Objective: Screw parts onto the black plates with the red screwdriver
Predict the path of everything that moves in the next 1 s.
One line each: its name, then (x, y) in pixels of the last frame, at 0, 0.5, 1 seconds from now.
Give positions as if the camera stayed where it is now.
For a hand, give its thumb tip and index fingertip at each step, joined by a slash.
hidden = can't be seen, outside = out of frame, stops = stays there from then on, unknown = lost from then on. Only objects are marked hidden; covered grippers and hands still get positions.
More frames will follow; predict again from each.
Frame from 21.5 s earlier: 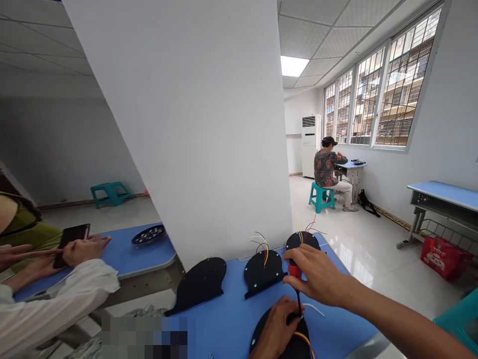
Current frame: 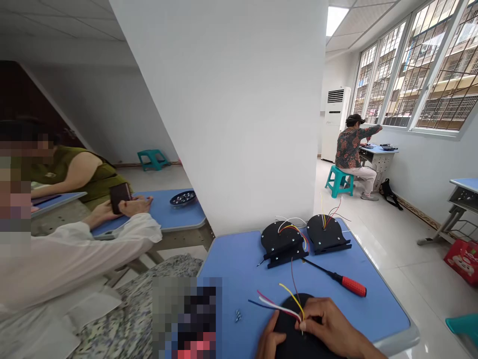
right hand: (293, 322)/(296, 337) (303, 330)/(300, 335) (299, 325)/(297, 339)

